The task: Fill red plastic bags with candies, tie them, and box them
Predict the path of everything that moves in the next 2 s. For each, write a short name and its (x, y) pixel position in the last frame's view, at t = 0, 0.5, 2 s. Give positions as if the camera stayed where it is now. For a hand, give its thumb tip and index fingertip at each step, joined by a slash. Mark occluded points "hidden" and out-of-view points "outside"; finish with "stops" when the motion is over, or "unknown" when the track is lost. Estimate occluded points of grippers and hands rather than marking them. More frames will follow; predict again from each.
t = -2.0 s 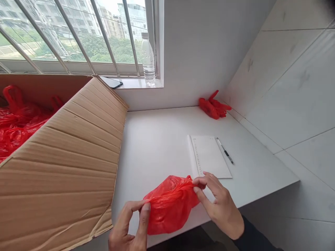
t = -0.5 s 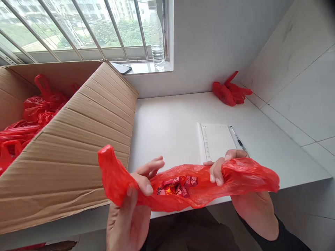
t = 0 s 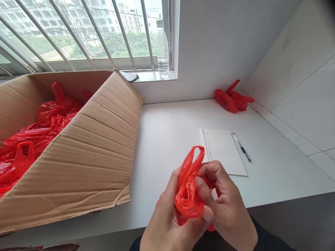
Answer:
red plastic bag of candies: (191, 192) (186, 197) (186, 197)
left hand: (214, 207)/(201, 174) (188, 183)/(187, 202) (171, 187)/(184, 169)
right hand: (197, 179)/(197, 183) (189, 191)/(188, 191) (194, 165)/(192, 172)

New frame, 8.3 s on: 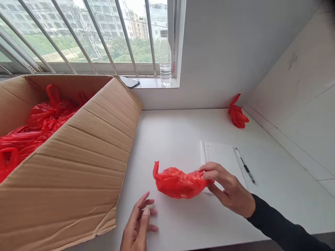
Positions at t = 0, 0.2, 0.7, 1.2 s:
red plastic bag of candies: (179, 183) (183, 223) (187, 222) (188, 218)
right hand: (211, 179)/(204, 181) (216, 199)/(204, 198) (210, 218)/(204, 219) (201, 219)/(198, 216)

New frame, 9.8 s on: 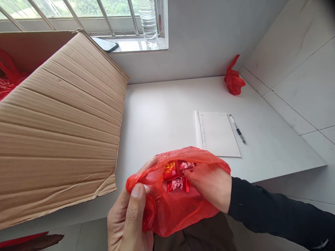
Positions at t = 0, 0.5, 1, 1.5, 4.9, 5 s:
red plastic bag of candies: (175, 192) (175, 194) (178, 191) (175, 194) outside hidden
right hand: (198, 180)/(196, 184) (186, 183)/(183, 187) (212, 175)/(206, 181) (182, 175)/(177, 172) unknown

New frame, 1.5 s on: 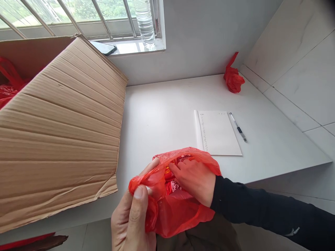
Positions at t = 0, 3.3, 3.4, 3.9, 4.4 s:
red plastic bag of candies: (175, 194) outside hidden outside (133, 192)

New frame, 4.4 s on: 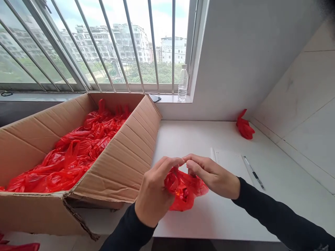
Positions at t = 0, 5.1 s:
red plastic bag of candies: (183, 188) (175, 159)
left hand: (176, 178)/(189, 169) (165, 156)/(163, 132)
right hand: (186, 163)/(177, 169) (187, 162)/(188, 159)

